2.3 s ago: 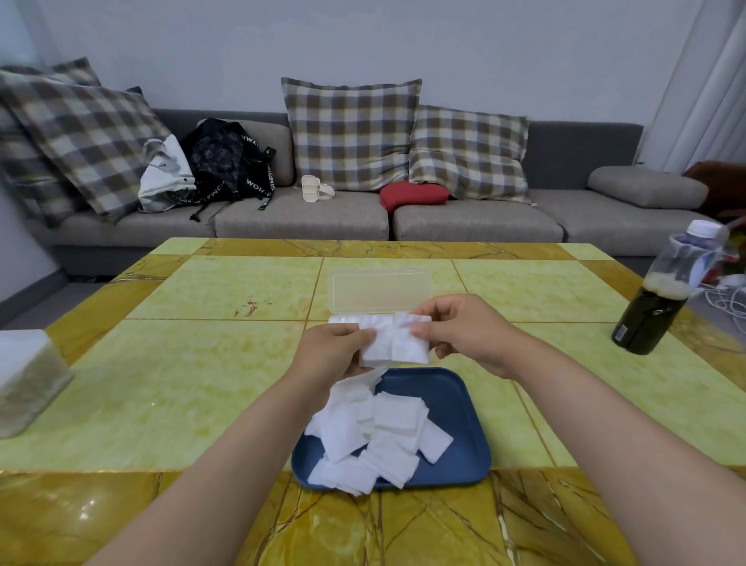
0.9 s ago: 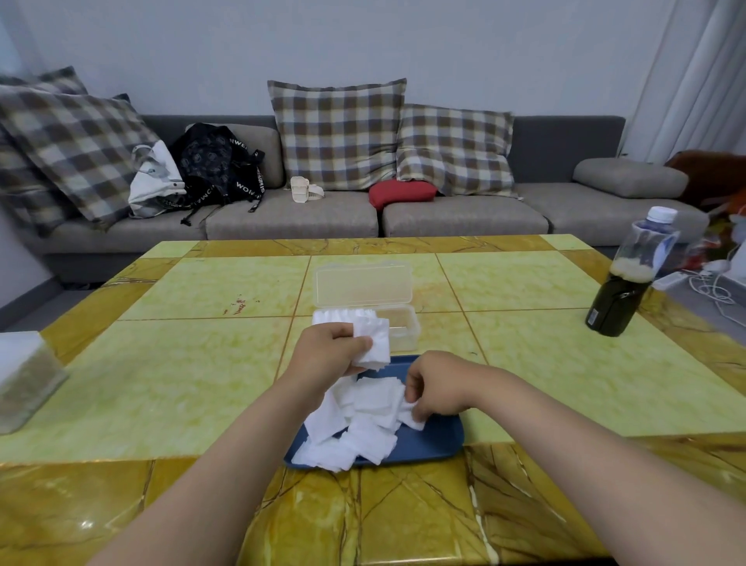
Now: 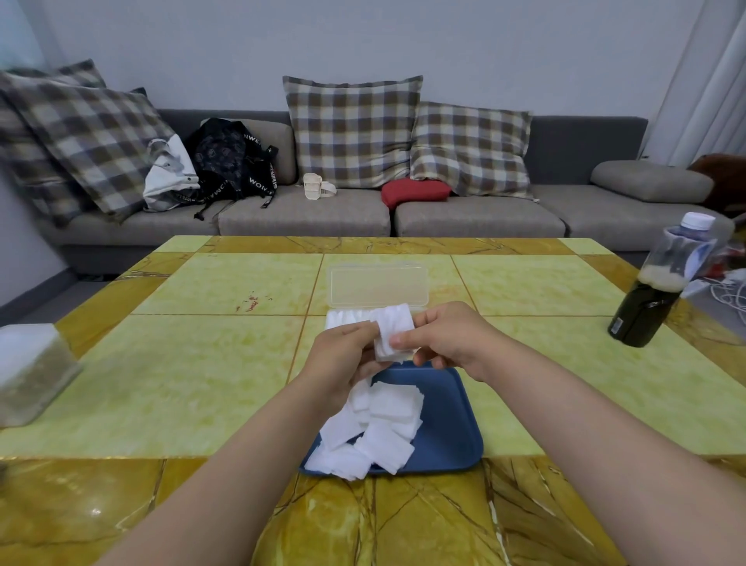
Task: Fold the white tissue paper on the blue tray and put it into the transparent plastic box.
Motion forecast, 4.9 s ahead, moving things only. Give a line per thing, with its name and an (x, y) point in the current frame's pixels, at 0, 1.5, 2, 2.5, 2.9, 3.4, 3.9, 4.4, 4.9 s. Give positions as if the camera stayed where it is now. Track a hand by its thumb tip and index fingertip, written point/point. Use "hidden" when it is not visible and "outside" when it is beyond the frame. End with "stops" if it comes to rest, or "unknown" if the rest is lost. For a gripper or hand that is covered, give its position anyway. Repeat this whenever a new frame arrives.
stack of white tissue squares: (390, 335) (389, 324) (386, 322) (408, 287) (408, 308) (391, 329) stops
white tissue square: (394, 401) (389, 320) hidden hidden hidden hidden hidden hidden hidden
left hand: (378, 334)/(394, 338) (375, 327)/(385, 328) (382, 324)/(389, 323) (375, 294)/(368, 286) (390, 318)/(392, 311) (379, 322)/(381, 307) (390, 346)/(378, 306) (372, 326)/(369, 297) (365, 450)/(368, 368)
right hand: (392, 346)/(398, 339) (396, 320)/(400, 319) (390, 313)/(394, 317) (407, 286)/(411, 285) (413, 309)/(430, 305) (396, 313)/(406, 325) (408, 323)/(397, 321) (395, 327)/(382, 296) (372, 450)/(360, 381)

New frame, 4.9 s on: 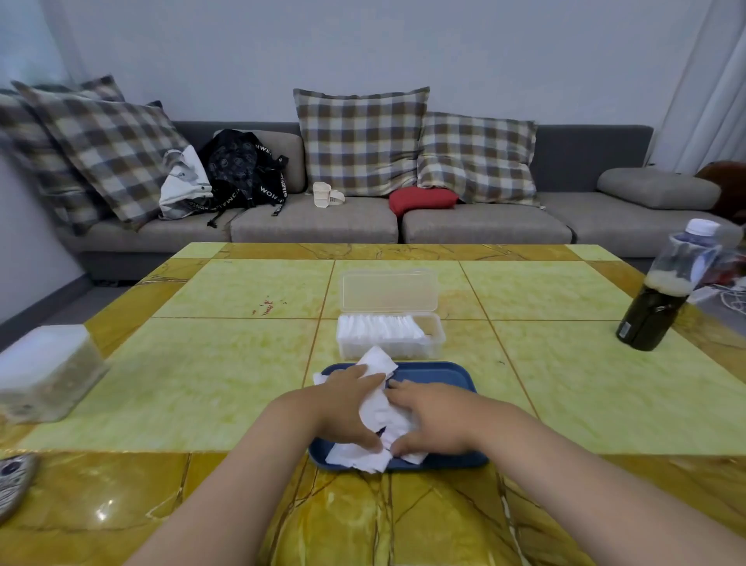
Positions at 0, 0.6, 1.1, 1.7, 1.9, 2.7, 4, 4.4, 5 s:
stack of white tissue squares: hidden (448, 406) (441, 363) (398, 343) (389, 342) (403, 338) (394, 347) (419, 350) (396, 347)
white tissue square: hidden hidden hidden hidden hidden (443, 411) (442, 396) (425, 347) hidden
left hand: (381, 447)/(383, 369) (403, 364)/(408, 354) (424, 356)/(423, 344) (392, 342)/(392, 347) (383, 339)/(379, 333) (394, 337)/(398, 341) (385, 341)/(386, 349) (408, 344)/(417, 347) (392, 347)/(391, 347)
right hand: (388, 447)/(375, 382) (439, 399)/(433, 375) (442, 360)/(435, 355) (421, 352)/(417, 350) (419, 408)/(415, 386) (422, 331)/(423, 327) (437, 387)/(441, 386) (420, 342)/(424, 337) (425, 355)/(431, 358)

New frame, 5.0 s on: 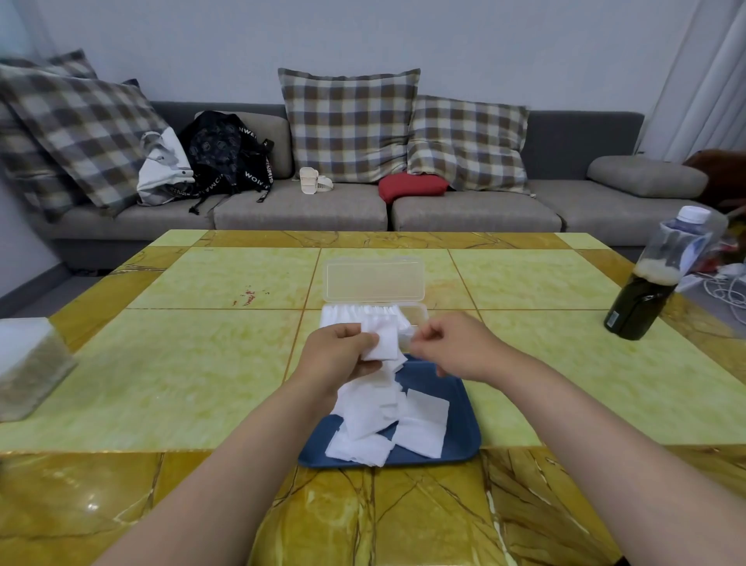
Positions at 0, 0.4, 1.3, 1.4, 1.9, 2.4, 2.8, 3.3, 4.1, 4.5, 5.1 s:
stack of white tissue squares: (380, 340) (380, 344) (396, 333) (398, 332) (378, 330) (370, 333) (396, 333) (399, 331) (430, 271) (415, 305) (403, 324)
white tissue square: (425, 410) (427, 407) (400, 329) (400, 329) hidden hidden hidden hidden hidden hidden hidden
white tissue square: (418, 439) (418, 439) (418, 439) (418, 439) (418, 439) (430, 403) (399, 330) hidden hidden hidden hidden
left hand: (375, 339)/(375, 339) (374, 339)/(377, 342) (388, 330)/(400, 325) (391, 327)/(405, 324) (370, 324)/(374, 323) (365, 334)/(366, 336) (392, 333)/(397, 333) (397, 327)/(397, 334) (385, 286)/(395, 285) (395, 318)/(399, 317) (401, 317)/(399, 308)
right hand: (410, 347)/(416, 350) (418, 410)/(421, 396) (399, 331)/(406, 329) (395, 332)/(407, 331) (419, 371)/(415, 374) (426, 405)/(427, 393) (399, 329)/(408, 332) (395, 329)/(409, 319) (433, 267)/(434, 271) (419, 302)/(432, 305) (401, 314)/(408, 316)

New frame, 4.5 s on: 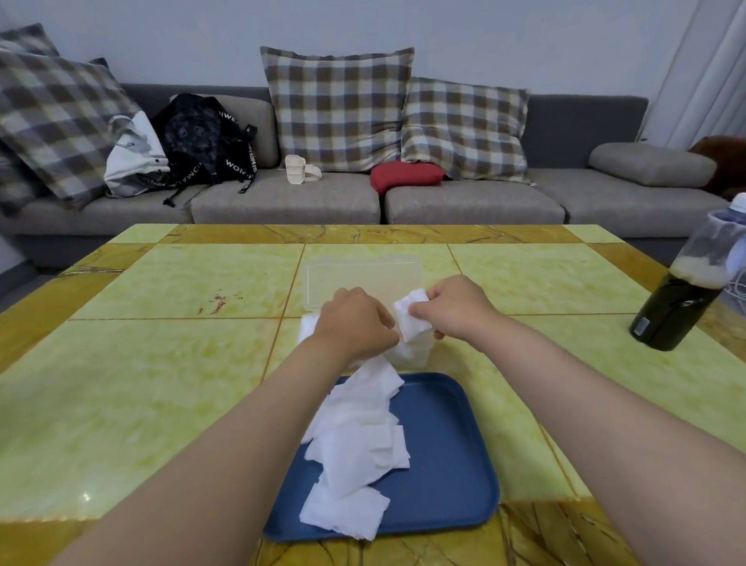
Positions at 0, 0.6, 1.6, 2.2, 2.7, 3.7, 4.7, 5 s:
stack of white tissue squares: (413, 315) (398, 339) (388, 335) hidden hidden hidden hidden hidden
folded white tissue: hidden hidden hidden (358, 386) (353, 396) (368, 355) (352, 357) (373, 368)
left hand: (388, 330)/(394, 328) (396, 330)/(393, 318) (375, 352)/(370, 308) (339, 359)/(351, 357) (347, 411)/(353, 394) (363, 346)/(370, 347) (327, 352)/(334, 355) (356, 358)/(368, 363)
right hand: (418, 310)/(433, 316) (396, 326)/(405, 329) (387, 328)/(390, 304) (382, 363)/(363, 355) (379, 391)/(375, 399) (373, 350)/(374, 347) (370, 358)/(359, 347) (371, 365)/(366, 337)

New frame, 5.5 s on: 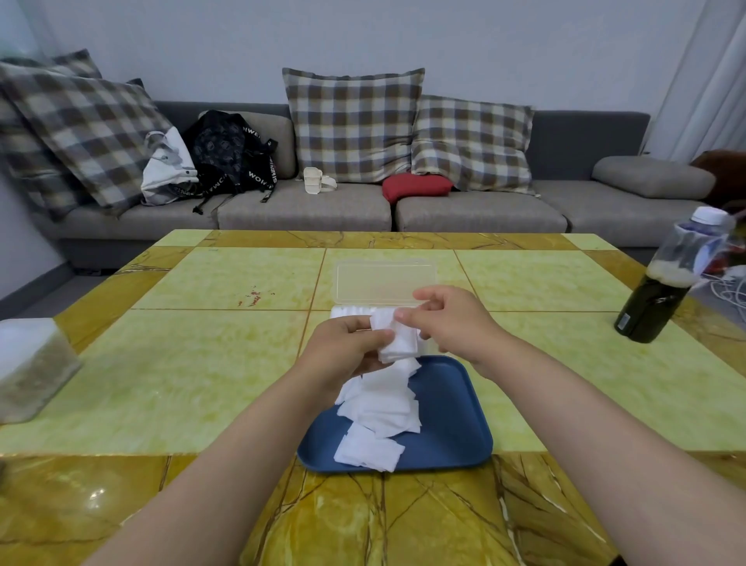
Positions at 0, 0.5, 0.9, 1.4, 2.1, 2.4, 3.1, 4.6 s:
folded white tissue: (395, 334) (424, 292) (435, 286) (431, 301) (421, 333) (416, 329) hidden hidden
left hand: (391, 336)/(392, 333) (393, 301)/(389, 294) (425, 316)/(429, 316) (413, 318)/(415, 316) (414, 321)/(409, 317) (408, 319)/(407, 304) (385, 336)/(380, 302) (375, 330)/(375, 339)
right hand: (393, 315)/(408, 299) (428, 292)/(429, 291) (443, 290)/(442, 293) (446, 306)/(444, 309) (433, 312)/(429, 309) (436, 321)/(434, 326) (402, 339)/(398, 310) (385, 345)/(394, 349)

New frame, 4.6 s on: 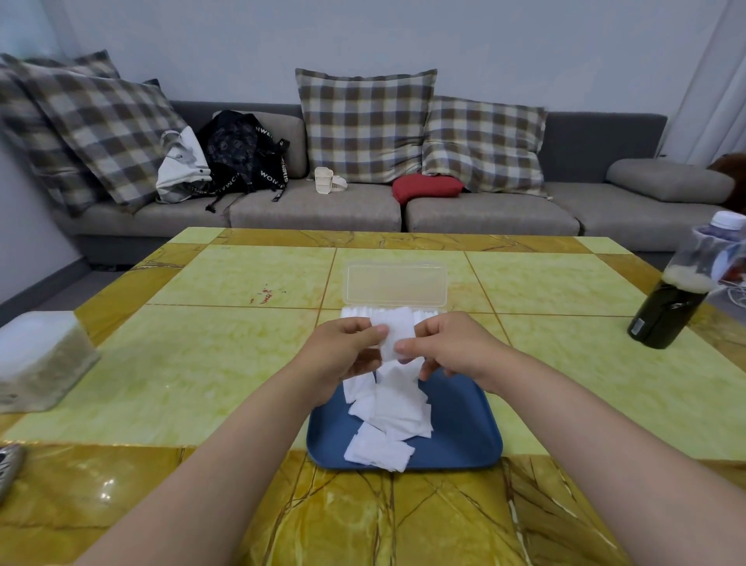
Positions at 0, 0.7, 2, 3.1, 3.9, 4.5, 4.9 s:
folded white tissue: (394, 333) (367, 329) (411, 327) (380, 327) (388, 325) (398, 327) (389, 326)
white tissue square: hidden hidden (420, 399) (420, 399) (412, 326) (407, 324) (429, 304)
left hand: (386, 330)/(386, 339) (353, 321)/(357, 330) (401, 328)/(411, 331) (378, 332)/(377, 338) (390, 331)/(397, 336) (390, 322)/(399, 328) (373, 321)/(376, 333)
right hand: (396, 344)/(405, 349) (397, 396)/(407, 383) (412, 322)/(417, 320) (417, 341)/(431, 353) (407, 325)/(410, 327) (412, 313)/(410, 323) (437, 289)/(432, 300)

